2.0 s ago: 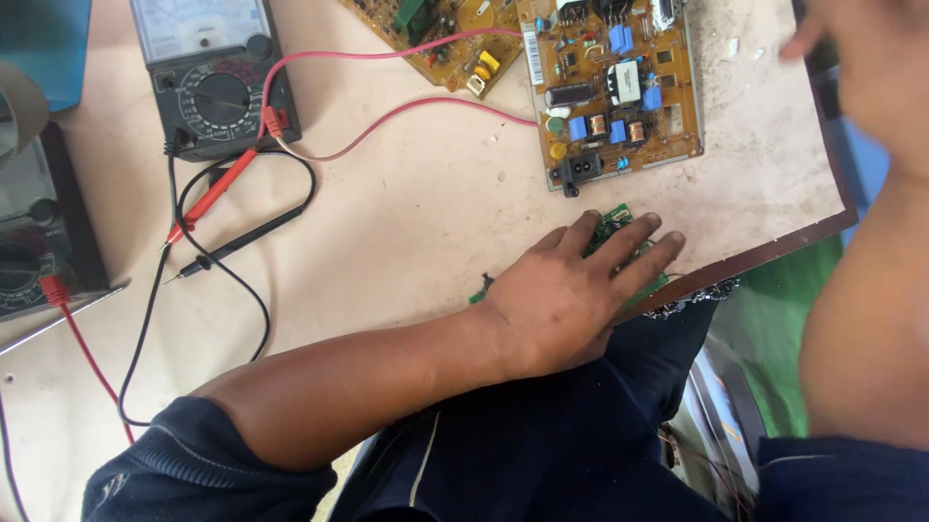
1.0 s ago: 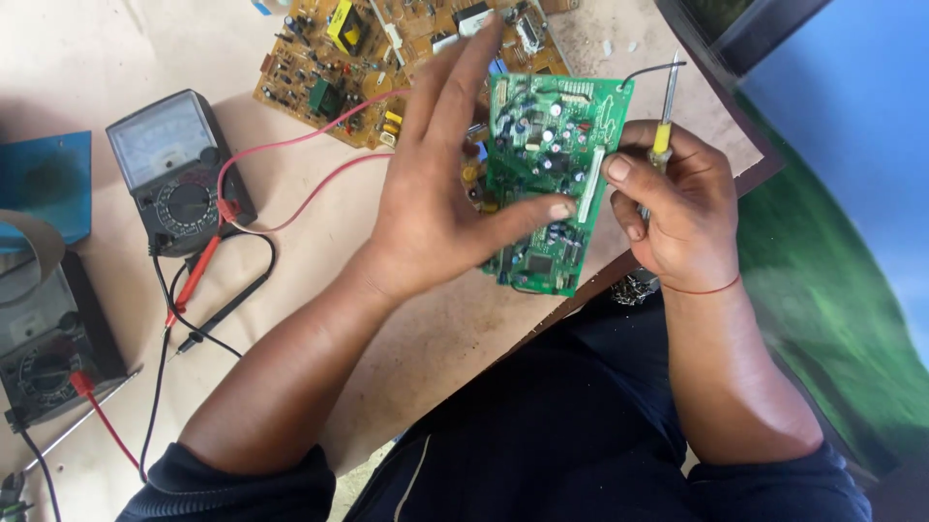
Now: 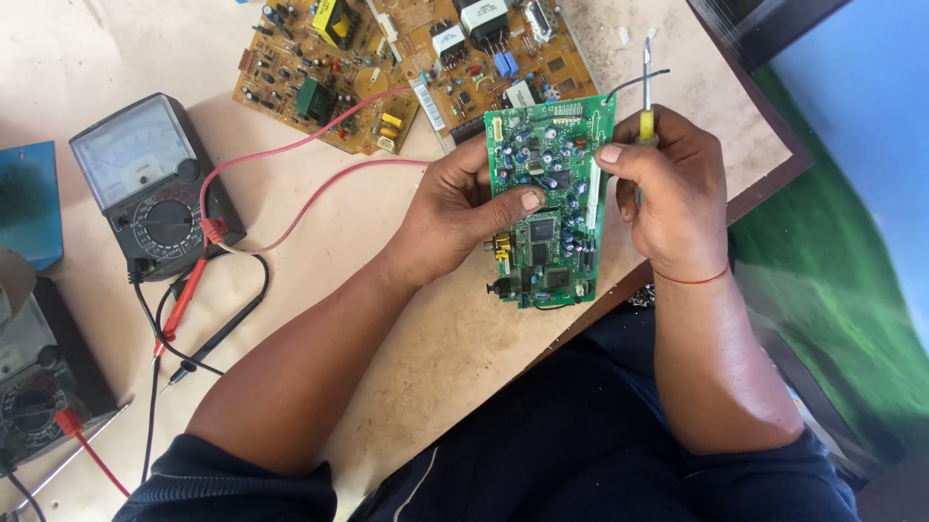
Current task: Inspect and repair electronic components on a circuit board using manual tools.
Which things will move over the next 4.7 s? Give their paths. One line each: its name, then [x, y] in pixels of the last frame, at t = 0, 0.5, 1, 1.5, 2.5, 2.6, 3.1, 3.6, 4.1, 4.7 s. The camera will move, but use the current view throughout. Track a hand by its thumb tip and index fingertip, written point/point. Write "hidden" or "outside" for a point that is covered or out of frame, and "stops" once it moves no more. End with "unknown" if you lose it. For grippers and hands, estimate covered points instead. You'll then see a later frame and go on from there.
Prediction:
green circuit board: [547, 202] [546, 203] [541, 201] [533, 208] [518, 230] [518, 229] [522, 231] [532, 214] stops
clear and yellow tester screwdriver: [646, 128] [641, 123] [646, 131] [653, 137] [641, 230] [642, 230] [638, 224] [619, 212] [655, 198] [650, 205]
left hand: [532, 206]/[537, 153] [529, 206]/[536, 174] [523, 198]/[530, 169] [522, 205]/[534, 197] [516, 204]/[526, 193] [517, 204]/[525, 194] [531, 204]/[533, 203] [532, 188]/[539, 191] stops
right hand: [618, 153]/[614, 146] [623, 153]/[612, 139] [629, 153]/[613, 134] [611, 166]/[607, 145] [610, 236]/[592, 191] [609, 235]/[591, 190] [608, 227]/[591, 183] [595, 204]/[590, 159] [636, 191]/[634, 141] [620, 209]/[605, 145]

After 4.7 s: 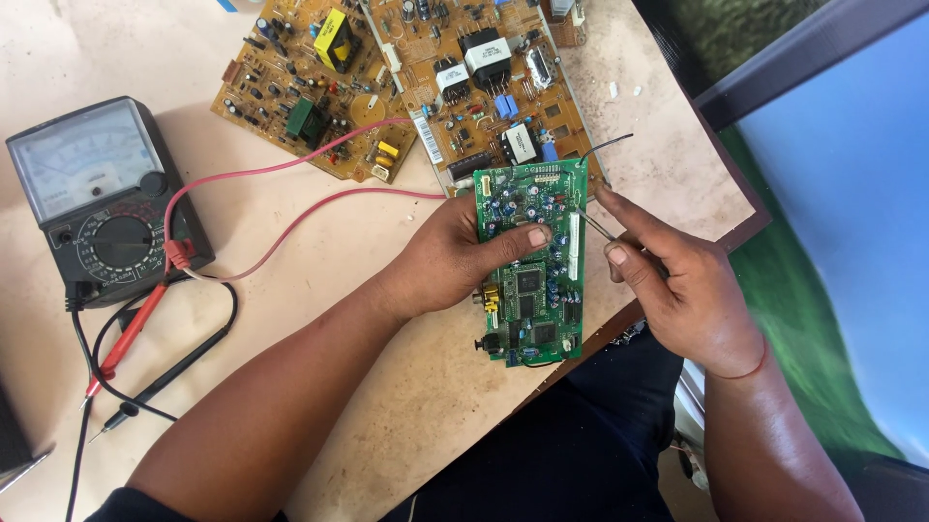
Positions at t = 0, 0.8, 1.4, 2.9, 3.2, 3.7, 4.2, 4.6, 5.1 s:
green circuit board: [531, 264] [531, 260] [530, 262] [534, 270] [528, 279] [492, 327] [471, 353] stops
clear and yellow tester screwdriver: [643, 257] [641, 248] [610, 247] [629, 207] [655, 221] [720, 298] [692, 351] [633, 349] [619, 342]
left hand: [536, 241]/[537, 239] [534, 235]/[537, 239] [532, 238]/[537, 240] [538, 254]/[539, 250] [533, 254]/[531, 245] [515, 310]/[525, 252] [511, 310]/[510, 238] [503, 312]/[504, 242] [498, 316]/[503, 241]
right hand: [614, 257]/[603, 196] [608, 246]/[591, 202] [592, 241]/[588, 194] [598, 214]/[592, 202] [658, 225]/[681, 144] [704, 303]/[676, 294] [657, 360]/[636, 334] [569, 344]/[589, 333] [554, 340]/[579, 332]

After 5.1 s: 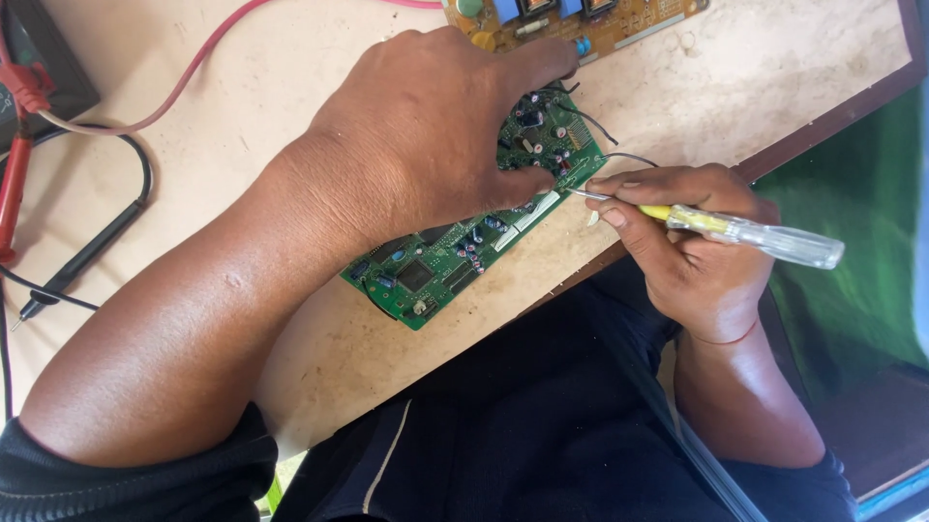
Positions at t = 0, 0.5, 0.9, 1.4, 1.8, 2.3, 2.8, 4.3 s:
green circuit board: [479, 225] [479, 226] [477, 223] [475, 226] [478, 227] [594, 67] [642, 95] [654, 142]
clear and yellow tester screwdriver: [700, 222] [699, 224] [693, 230] [684, 233] [702, 234] [791, 187] [823, 250] [727, 260]
left hand: [527, 168]/[551, 43] [532, 170]/[555, 46] [525, 172]/[552, 58] [522, 174]/[563, 52] [524, 179]/[566, 59] [649, 71]/outside [685, 122]/[602, 10] [556, 256]/[656, 94]
right hand: [601, 209]/[642, 202] [602, 210]/[645, 203] [596, 211]/[638, 205] [588, 208]/[617, 201] [605, 223]/[633, 209] [710, 184]/[703, 112] [720, 189]/[775, 158] [677, 197]/[687, 204]

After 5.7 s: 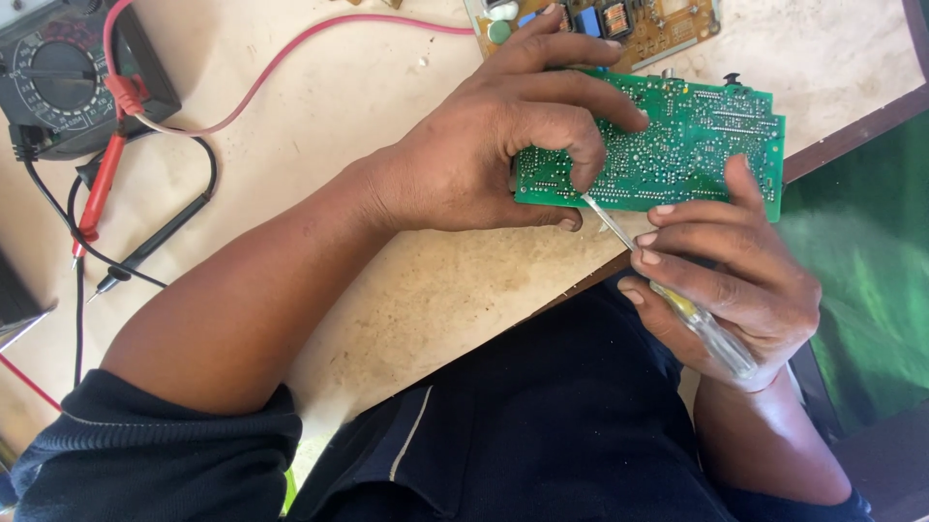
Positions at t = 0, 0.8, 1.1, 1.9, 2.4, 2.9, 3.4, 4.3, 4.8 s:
clear and yellow tester screwdriver: [669, 290] [645, 288] [672, 276] [658, 287] [646, 285] [656, 286] [654, 285] [683, 287] [730, 283]
left hand: [573, 225]/[563, 184] [575, 224]/[565, 181] [577, 225]/[582, 166] [573, 222]/[574, 179] [582, 212]/[621, 121] [582, 213]/[583, 139] [581, 214]/[583, 144] [575, 204]/[587, 136] [574, 208]/[577, 154]
right hand: [622, 285]/[641, 268] [602, 253]/[609, 258] [617, 263]/[642, 243] [611, 268]/[625, 256] [604, 254]/[618, 249] [613, 275]/[628, 251] [610, 277]/[625, 253] [625, 263]/[632, 258] [686, 270]/[685, 227]

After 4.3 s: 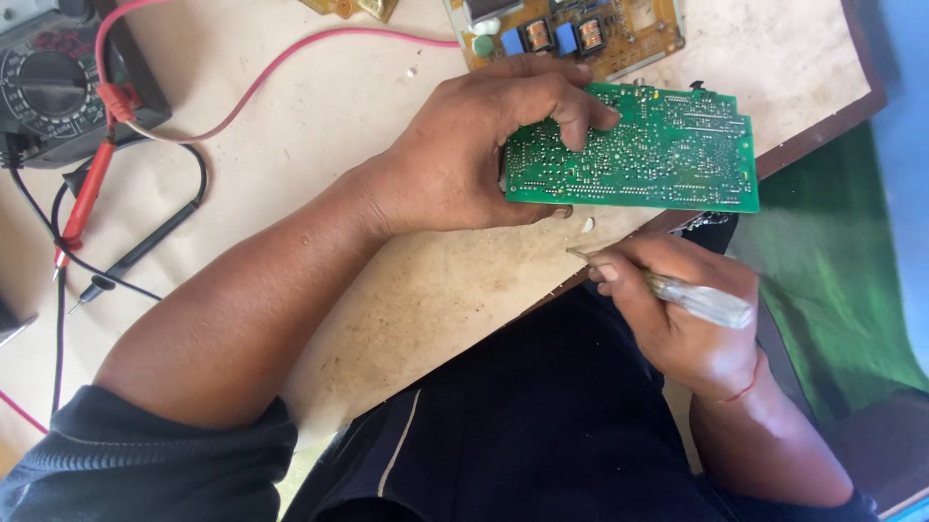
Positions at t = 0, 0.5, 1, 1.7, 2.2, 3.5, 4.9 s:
green circuit board: [631, 148] [628, 143] [626, 143] [630, 146] [628, 148] [630, 148] [660, 157]
clear and yellow tester screwdriver: [660, 286] [703, 281] [646, 273] [660, 268] [660, 272] [666, 267] [911, 259]
left hand: [555, 206]/[565, 139] [554, 210]/[556, 158] [556, 205]/[556, 156] [557, 207]/[558, 161] [553, 210]/[556, 162] [552, 207]/[559, 157] [587, 208]/[587, 158]
right hand: [605, 264]/[611, 259] [662, 269]/[660, 227] [599, 264]/[612, 234] [613, 258]/[617, 230] [610, 259]/[618, 240] [618, 251]/[617, 231] [884, 255]/[920, 202]

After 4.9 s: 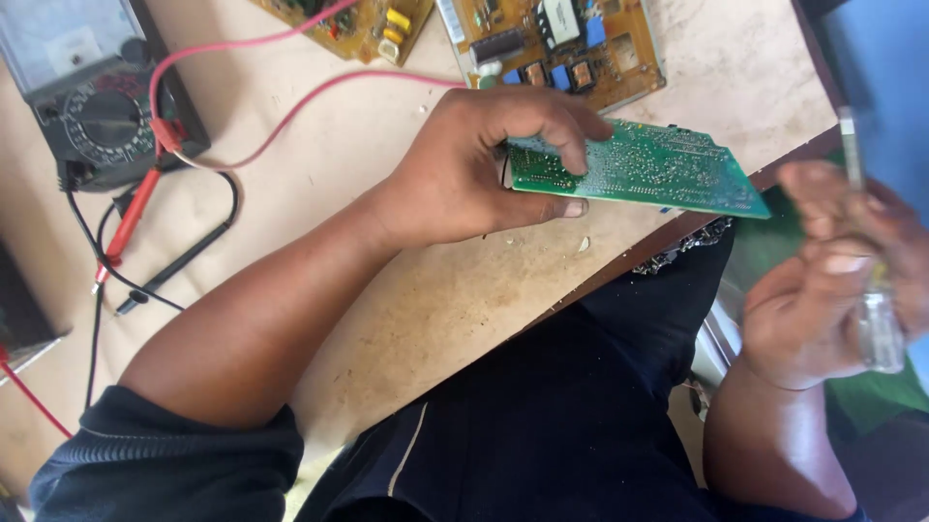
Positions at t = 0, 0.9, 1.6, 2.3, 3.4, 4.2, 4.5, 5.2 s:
green circuit board: [636, 167] [667, 117] [645, 110] [632, 112] [618, 81] [651, 102] [653, 100] [648, 91]
clear and yellow tester screwdriver: [867, 246] [824, 121] [800, 134] [782, 143] hidden [790, 135] [796, 135] outside
left hand: [576, 216]/[571, 169] [544, 141]/[576, 63] [531, 87]/[545, 60] [530, 87]/[545, 57] [535, 69]/[540, 52] [548, 81]/[562, 55] [549, 83]/[563, 61] [547, 60]/[574, 30]
right hand: [845, 246]/[865, 195] [761, 111]/[817, 81] [728, 121]/[792, 98] [711, 139]/[775, 115] [722, 114]/[706, 111] [732, 125]/[788, 99] [733, 125]/[789, 98] [902, 175]/[890, 127]

